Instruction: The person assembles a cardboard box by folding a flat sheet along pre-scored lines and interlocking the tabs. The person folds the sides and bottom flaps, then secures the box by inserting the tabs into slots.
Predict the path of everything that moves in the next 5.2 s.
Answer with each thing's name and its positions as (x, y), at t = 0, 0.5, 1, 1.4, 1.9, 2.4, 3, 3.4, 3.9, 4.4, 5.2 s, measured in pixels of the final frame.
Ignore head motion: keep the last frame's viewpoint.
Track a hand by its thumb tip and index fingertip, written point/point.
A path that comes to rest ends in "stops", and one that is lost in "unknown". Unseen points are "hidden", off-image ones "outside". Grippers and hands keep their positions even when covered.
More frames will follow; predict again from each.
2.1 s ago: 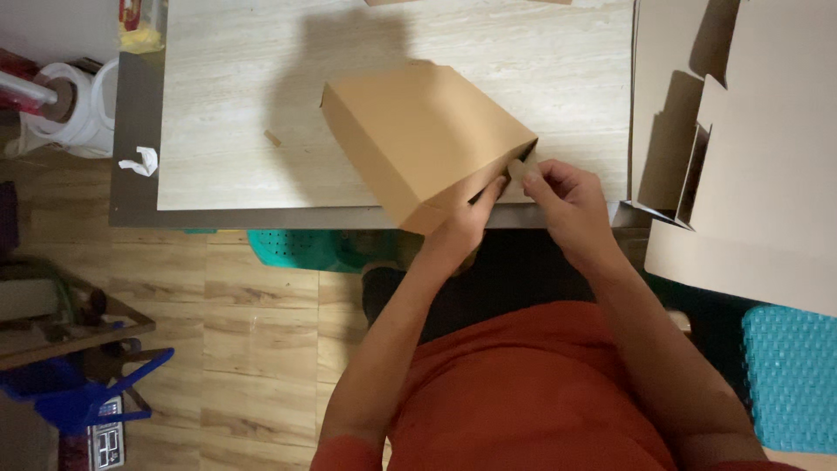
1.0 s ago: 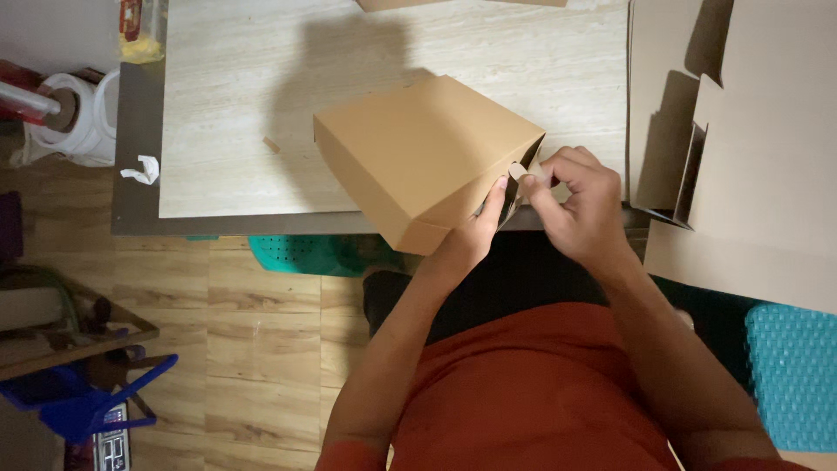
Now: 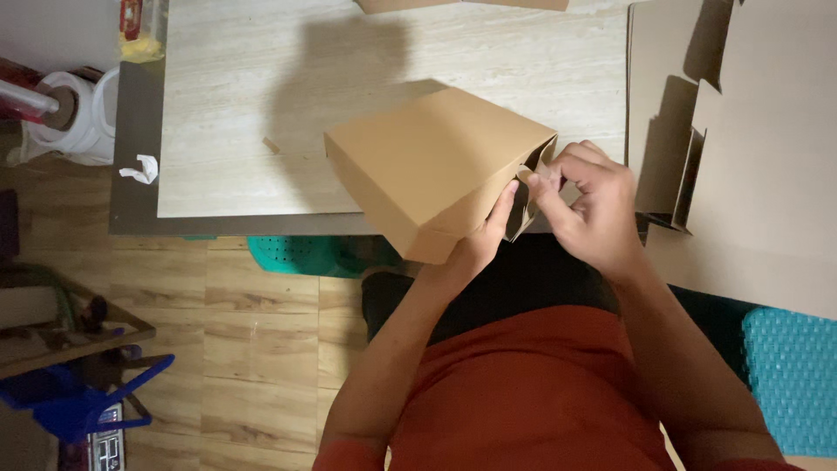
brown cardboard box with hinged lid: (439, 171) (436, 170) (438, 170) (435, 180) (433, 176) (444, 194) (448, 245) (453, 255) (453, 246) (447, 231) (468, 233)
left hand: (513, 186)/(486, 162) (522, 186)/(488, 148) (511, 182)/(482, 149) (516, 185)/(494, 163) (521, 184)/(484, 154) (516, 198)/(479, 149) (506, 205)/(493, 155) (496, 202)/(483, 161) (456, 226)/(447, 196) (459, 230)/(450, 203) (465, 231)/(454, 207)
right hand: (531, 173)/(550, 196) (528, 173)/(547, 199) (528, 172)/(543, 197) (531, 168)/(553, 196) (527, 170)/(549, 197) (532, 175)/(554, 196) (543, 202)/(564, 225) (529, 217)/(559, 242) (529, 213)/(559, 240) (531, 219)/(536, 233) (532, 219)/(549, 239)

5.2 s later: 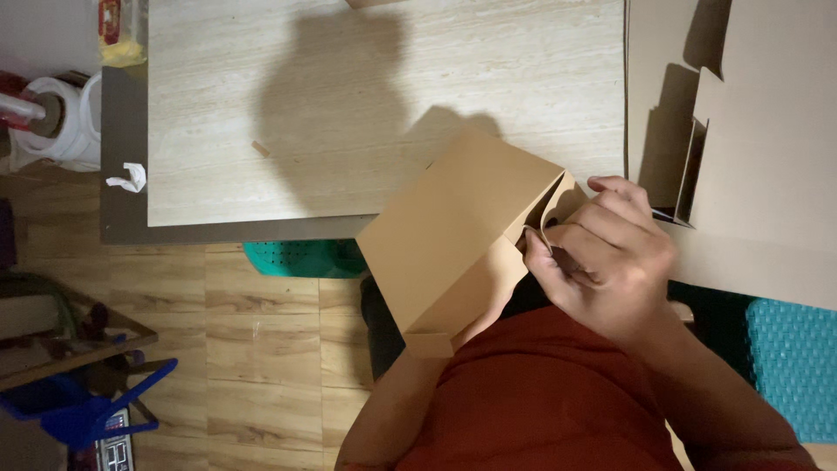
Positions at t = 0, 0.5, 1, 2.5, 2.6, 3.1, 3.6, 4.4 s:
brown cardboard box with hinged lid: (463, 237) (453, 220) (462, 224) (452, 255) (449, 252) (450, 241) (476, 243) (511, 174)
left hand: (461, 232)/(450, 208) (465, 234)/(453, 212) (469, 241)/(457, 220) (477, 244)/(465, 229) (477, 244)/(465, 230) (499, 231)/(485, 218) (528, 210)/(511, 198) (444, 202)/(407, 176)
right hand: (527, 227)/(545, 248) (520, 233)/(540, 248) (537, 223)/(546, 240) (532, 230)/(534, 207) (527, 237)/(529, 196) (531, 206)/(539, 195) (534, 192)/(540, 184) (562, 148)/(592, 172)

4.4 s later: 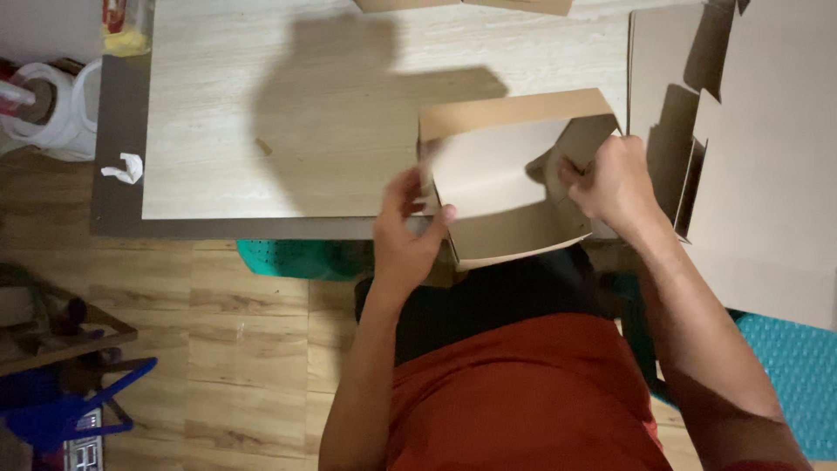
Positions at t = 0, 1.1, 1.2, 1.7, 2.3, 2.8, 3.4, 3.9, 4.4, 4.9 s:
brown cardboard box with hinged lid: (515, 179) (498, 182) (497, 180) (462, 188) (442, 159) (437, 147) (441, 140) (446, 143) (443, 147) (451, 149)
left hand: (451, 204)/(415, 177) (426, 189)/(387, 170) (423, 196)/(379, 181) (546, 156)/(521, 152) (508, 156)/(509, 167) (508, 175)/(501, 177) (503, 163)/(489, 168) (505, 173)/(503, 173) (504, 177)/(508, 177) (512, 177)/(505, 174)
right hand: (564, 157)/(592, 182) (578, 135)/(626, 177) (580, 139)/(621, 181) (557, 182)/(563, 201) (547, 172)/(540, 190) (536, 168)/(525, 166) (523, 168)/(524, 174) (521, 171)/(525, 177) (513, 172)/(519, 175) (525, 166)/(525, 172)

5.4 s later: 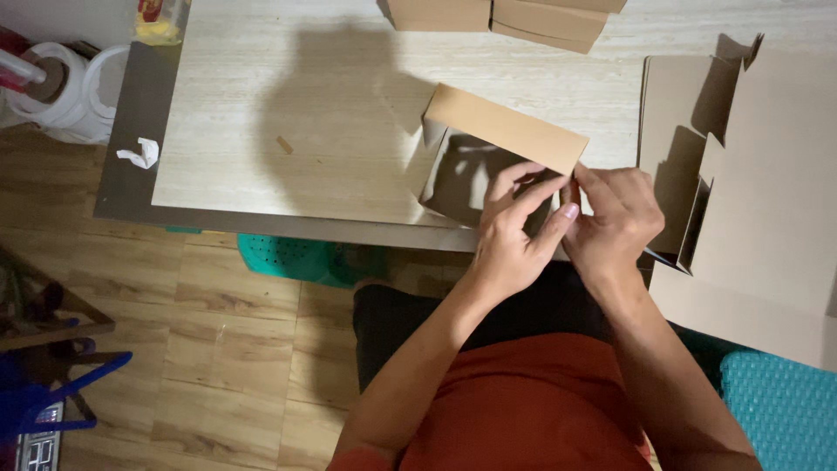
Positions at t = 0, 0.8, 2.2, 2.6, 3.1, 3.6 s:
brown cardboard box with hinged lid: (500, 161) (523, 181) (513, 207) (516, 208) (511, 204) (509, 201)
left hand: (571, 207)/(563, 178) (474, 179)/(470, 143) (437, 242)/(426, 203) (419, 196)/(434, 197) (429, 188)/(442, 184) (465, 221)/(433, 204)
right hand: (573, 176)/(574, 169) (596, 139)/(592, 134) (637, 156)/(593, 167) (580, 148)/(550, 169) (564, 188)/(560, 182) (550, 196)/(565, 209)

